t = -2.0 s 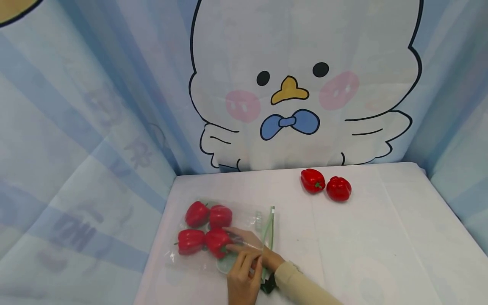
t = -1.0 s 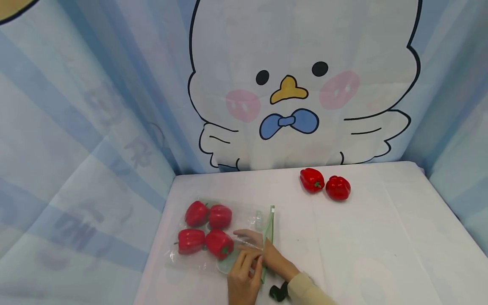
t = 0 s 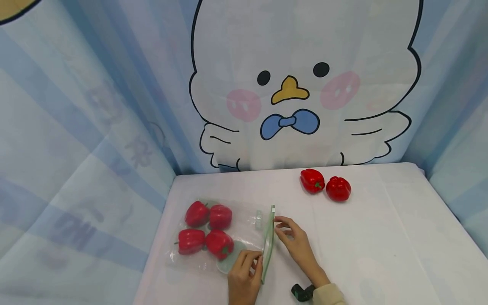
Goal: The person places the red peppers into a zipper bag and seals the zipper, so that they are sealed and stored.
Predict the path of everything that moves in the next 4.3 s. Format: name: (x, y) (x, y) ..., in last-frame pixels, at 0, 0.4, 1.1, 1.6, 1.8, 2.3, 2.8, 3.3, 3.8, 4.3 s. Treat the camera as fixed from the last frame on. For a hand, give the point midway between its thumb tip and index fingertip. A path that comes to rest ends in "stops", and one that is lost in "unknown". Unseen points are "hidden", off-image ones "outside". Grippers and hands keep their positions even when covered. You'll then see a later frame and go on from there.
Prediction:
right hand: (276, 222) (294, 211) (333, 197) (345, 192) (345, 193) (343, 194) (343, 193) (342, 193) (344, 193) (347, 198)

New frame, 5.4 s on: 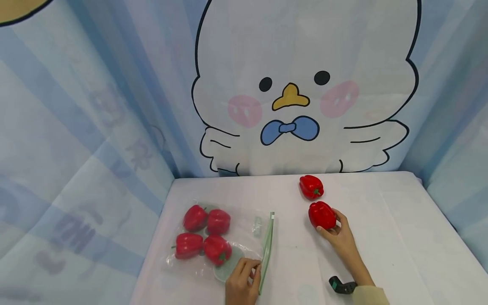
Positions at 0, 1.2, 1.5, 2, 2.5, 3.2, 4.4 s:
red bell pepper: (323, 215) (294, 233) (284, 239) (270, 239) (261, 233) (258, 232) (248, 226)
right hand: (325, 217) (296, 232) (287, 238) (274, 238) (269, 235) (269, 238) (254, 223)

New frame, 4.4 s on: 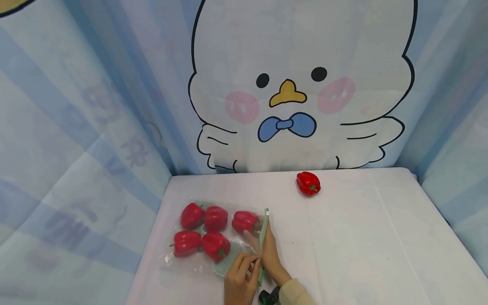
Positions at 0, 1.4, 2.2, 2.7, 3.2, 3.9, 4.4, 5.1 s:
right hand: (252, 220) (247, 222) (248, 223) (248, 222) (249, 221) (259, 226) (271, 219) (299, 199)

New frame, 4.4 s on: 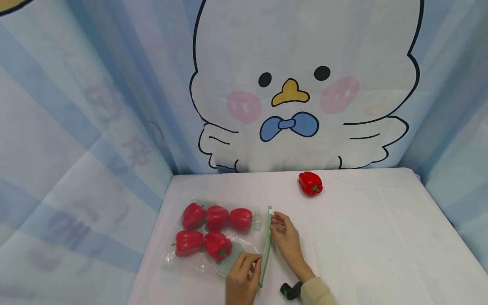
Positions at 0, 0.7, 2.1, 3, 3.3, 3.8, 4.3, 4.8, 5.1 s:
red bell pepper: (310, 184) (310, 184) (309, 183) (306, 184) (303, 187) (305, 192) (303, 195) (295, 205) (290, 213)
right hand: (273, 219) (301, 199) (304, 181) (302, 181) (300, 185) (302, 189) (303, 190) (295, 201) (292, 209)

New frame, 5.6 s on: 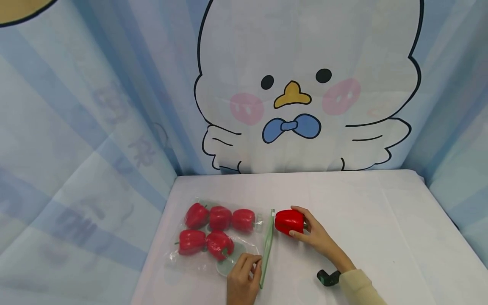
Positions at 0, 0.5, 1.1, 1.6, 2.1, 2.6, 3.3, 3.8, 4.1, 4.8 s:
red bell pepper: (289, 222) (286, 230) (282, 236) (272, 237) (262, 238) (255, 242) (247, 242) (245, 242) (245, 241) (241, 242)
right hand: (291, 219) (286, 228) (281, 234) (273, 235) (266, 238) (261, 244) (254, 239) (250, 238) (249, 237) (256, 238)

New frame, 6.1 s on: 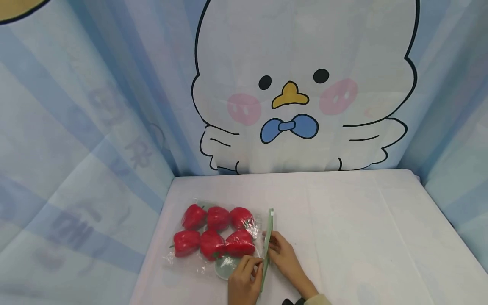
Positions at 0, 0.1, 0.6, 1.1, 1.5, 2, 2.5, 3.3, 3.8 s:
left hand: (264, 261) (264, 261) (265, 262) (266, 265) (265, 262) (262, 240) (264, 221) (269, 204) (271, 206)
right hand: (266, 238) (269, 236) (277, 222) (275, 215) stops

